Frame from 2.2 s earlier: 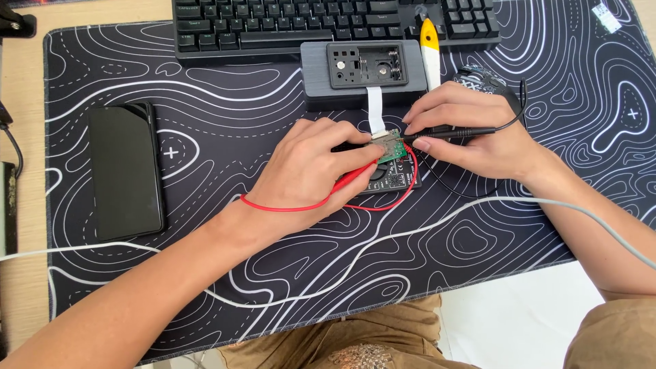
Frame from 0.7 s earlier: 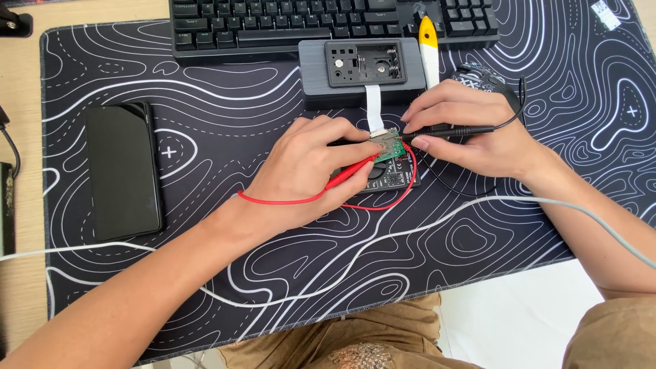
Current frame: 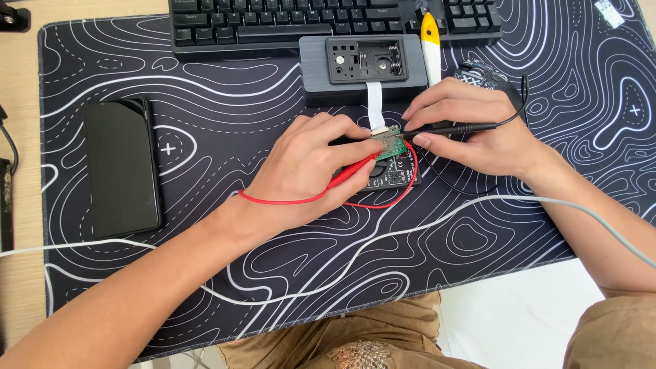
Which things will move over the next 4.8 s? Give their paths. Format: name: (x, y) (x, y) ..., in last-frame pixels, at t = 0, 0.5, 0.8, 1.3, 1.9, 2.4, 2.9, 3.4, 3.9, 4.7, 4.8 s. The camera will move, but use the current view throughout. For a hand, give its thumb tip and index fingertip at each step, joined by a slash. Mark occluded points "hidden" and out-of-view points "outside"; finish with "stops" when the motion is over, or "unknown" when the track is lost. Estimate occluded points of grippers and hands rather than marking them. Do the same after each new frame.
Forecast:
red multimeter probe: (352, 171) (352, 171) (354, 171) (353, 171) (349, 173) (339, 165) (350, 161) (360, 158) (360, 155) (353, 162) (352, 162)
black multimeter probe: (454, 129) (455, 129) (454, 130) (454, 129) (456, 130) (453, 135) (452, 133) (433, 137) (456, 130) (444, 128) (444, 128)
left hand: (372, 163)/(383, 149) (372, 164)/(383, 149) (372, 162)/(384, 149) (372, 163)/(384, 149) (370, 163)/(380, 152) (366, 157)/(380, 147) (375, 151)/(386, 140) (381, 151)/(395, 137) (385, 148)/(402, 132) (373, 156)/(388, 141) (372, 154)/(387, 142)

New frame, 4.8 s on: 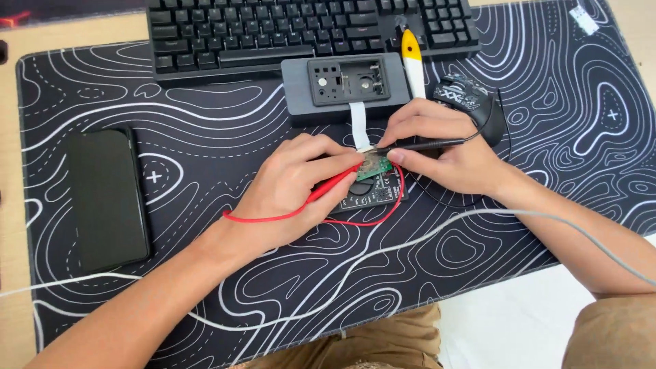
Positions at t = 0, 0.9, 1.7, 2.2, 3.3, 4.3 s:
black multimeter probe: (423, 145) (423, 147) (428, 147) stops

